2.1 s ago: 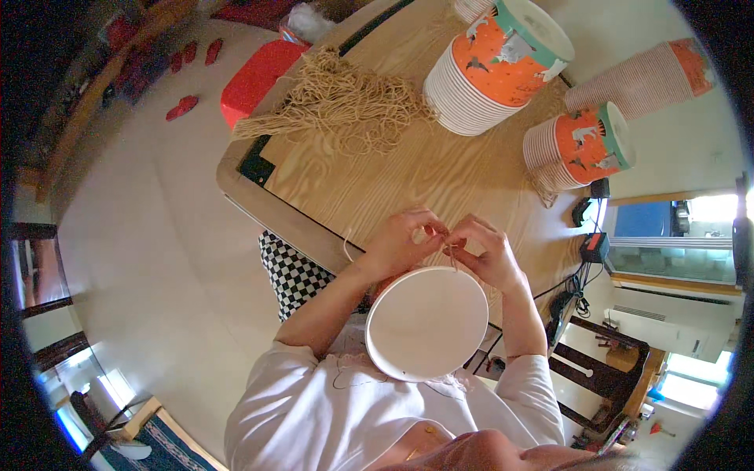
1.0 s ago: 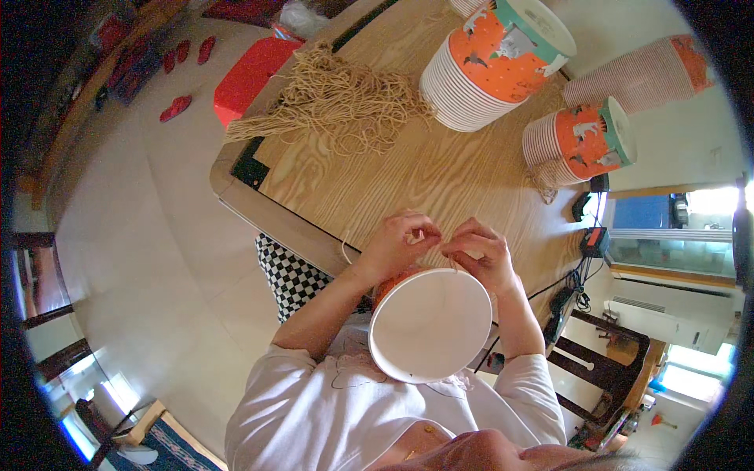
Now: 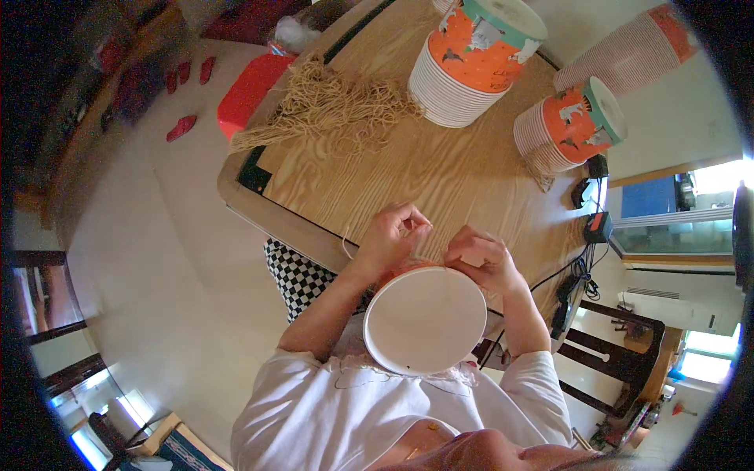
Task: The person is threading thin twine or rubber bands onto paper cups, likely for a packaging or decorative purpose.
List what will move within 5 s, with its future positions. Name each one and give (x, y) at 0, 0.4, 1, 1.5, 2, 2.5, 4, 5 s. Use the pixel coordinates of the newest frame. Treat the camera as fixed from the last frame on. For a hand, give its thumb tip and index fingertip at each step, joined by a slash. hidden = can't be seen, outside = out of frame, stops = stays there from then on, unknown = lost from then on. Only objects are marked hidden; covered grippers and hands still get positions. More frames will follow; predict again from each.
orange paper bucket with white interior: (424, 319) (420, 319) (421, 320) (423, 319) (421, 316) (421, 321) (464, 232) (374, 276)
thin tan twine strand: (345, 240) (345, 243) (346, 246) (346, 244) (346, 241) (346, 242) (362, 231) (300, 215)
left hand: (428, 230)/(422, 225) (426, 226)/(417, 223) (427, 226)/(418, 222) (436, 252)/(443, 238) (436, 247)/(430, 237) (438, 247)/(428, 238) (324, 229)/(320, 225) (241, 229)/(248, 217)
right hand: (447, 272)/(449, 262) (440, 261)/(442, 249) (438, 256)/(438, 250) (443, 265)/(440, 258) (442, 257)/(444, 247) (445, 269)/(444, 261) (519, 231)/(511, 221) (458, 223)/(436, 213)

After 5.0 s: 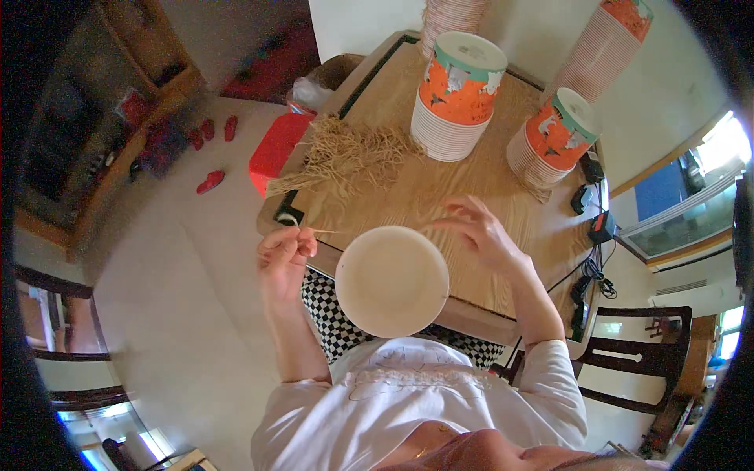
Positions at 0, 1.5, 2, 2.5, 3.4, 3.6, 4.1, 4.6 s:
orange paper bucket with white interior: (392, 281) (426, 229) (415, 248) (438, 255) stops
thin tan twine strand: (330, 232) (411, 284) (386, 262) (435, 268) (437, 264) (433, 266) (437, 265) (445, 263)
left hand: (284, 243)/(290, 234) (389, 239)/(392, 237) (404, 225)/(404, 220) (444, 241)/(441, 236) (448, 217)/(446, 216) (449, 217)/(445, 214) (449, 211)/(446, 209) (453, 209)/(448, 209)
right hand: (460, 235)/(439, 227) (456, 282)/(453, 266) (460, 263)/(465, 256) (465, 243)/(460, 228) (469, 224)/(463, 203) (467, 218)/(465, 207) (462, 210)/(466, 207) (471, 214)/(472, 207)

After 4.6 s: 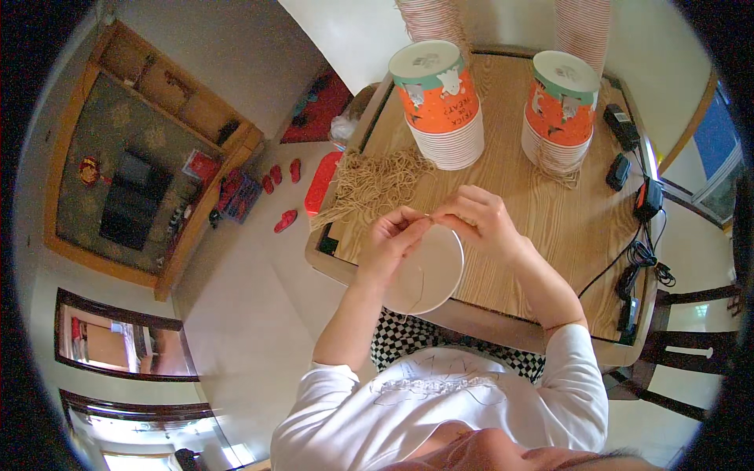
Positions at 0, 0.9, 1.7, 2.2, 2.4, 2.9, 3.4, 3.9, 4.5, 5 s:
thin tan twine strand: (422, 274) (423, 276) (414, 273) (408, 284) (417, 282) (415, 283) (416, 283) (416, 283) (415, 283) (405, 278)
left hand: (424, 222)/(422, 222) (418, 224)/(420, 222) (425, 227)/(424, 221) (434, 241)/(430, 237) (438, 237)/(434, 234) (440, 235)/(436, 233) (440, 235)/(438, 231) (442, 236)/(438, 232) (440, 235)/(437, 231) (434, 233)/(428, 216)
right hand: (440, 223)/(440, 217) (437, 233)/(431, 218) (437, 228)/(442, 222) (460, 228)/(461, 224) (457, 230)/(454, 225) (458, 231)/(454, 227) (458, 231)/(453, 227) (456, 231)/(450, 227) (455, 230)/(450, 225) (452, 227)/(453, 219)

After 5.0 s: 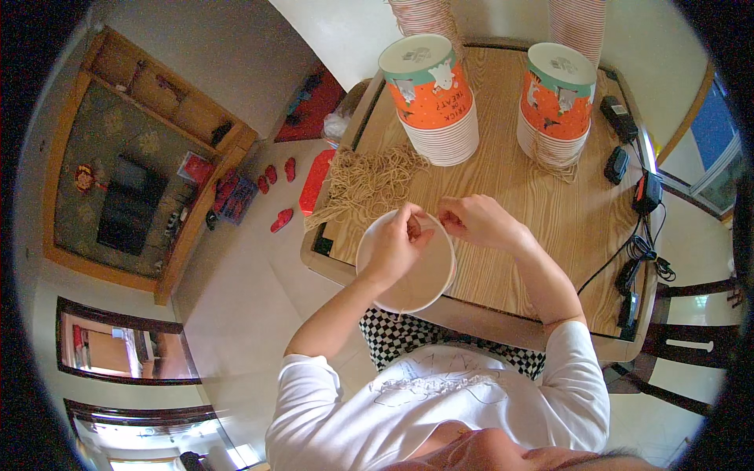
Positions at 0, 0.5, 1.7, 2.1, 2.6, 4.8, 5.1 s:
orange paper bucket with white interior: (405, 261) (422, 280) (468, 292) stops
thin tan twine strand: (401, 278) (417, 287) (449, 321) (448, 320) (447, 316) stops
left hand: (430, 232)/(422, 214) (430, 235)/(418, 228) (445, 231)/(449, 232) (444, 233)/(446, 232) (443, 233)/(442, 238) (438, 235)/(438, 233) (430, 247)/(424, 242)

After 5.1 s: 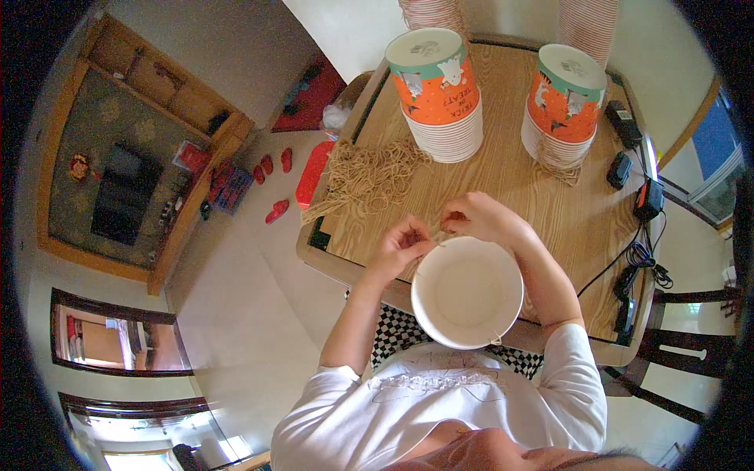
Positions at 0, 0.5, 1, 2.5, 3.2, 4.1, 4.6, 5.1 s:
thin tan twine strand: (450, 312) (443, 296) (439, 296) (424, 282) (428, 285) (438, 302) (448, 306) (452, 296)
left hand: (431, 245)/(425, 240) (439, 246)/(444, 241) (436, 242)/(438, 242) (420, 226)/(428, 230) (424, 230)/(430, 231) (432, 233)/(437, 232) (420, 223)/(425, 223) (420, 221)/(423, 220)
right hand: (450, 228)/(449, 224) (447, 228)/(447, 223) (442, 228)/(443, 223) (441, 228)/(441, 224) (444, 231)/(445, 224) (441, 233)/(439, 227) (438, 240)/(438, 226) (435, 237)/(436, 228)

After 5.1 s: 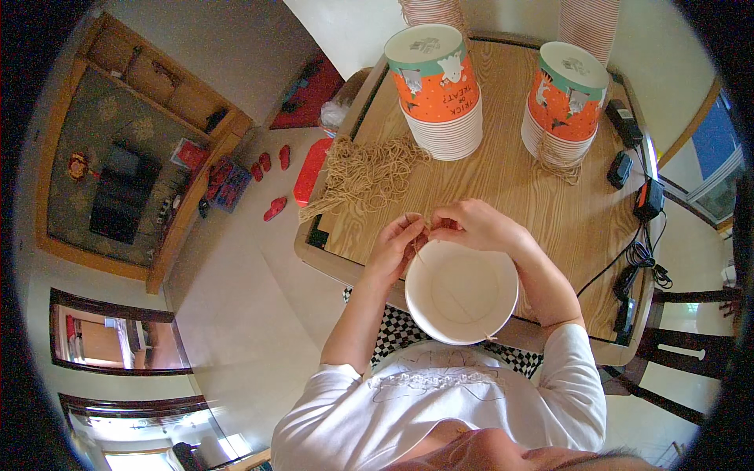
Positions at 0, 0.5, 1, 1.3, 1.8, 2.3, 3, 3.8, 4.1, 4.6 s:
left hand: (419, 220)/(422, 219) (419, 222)/(419, 221) (431, 236)/(428, 220) (430, 236)/(429, 224) (432, 236)/(428, 229) (432, 237)/(427, 231) stops

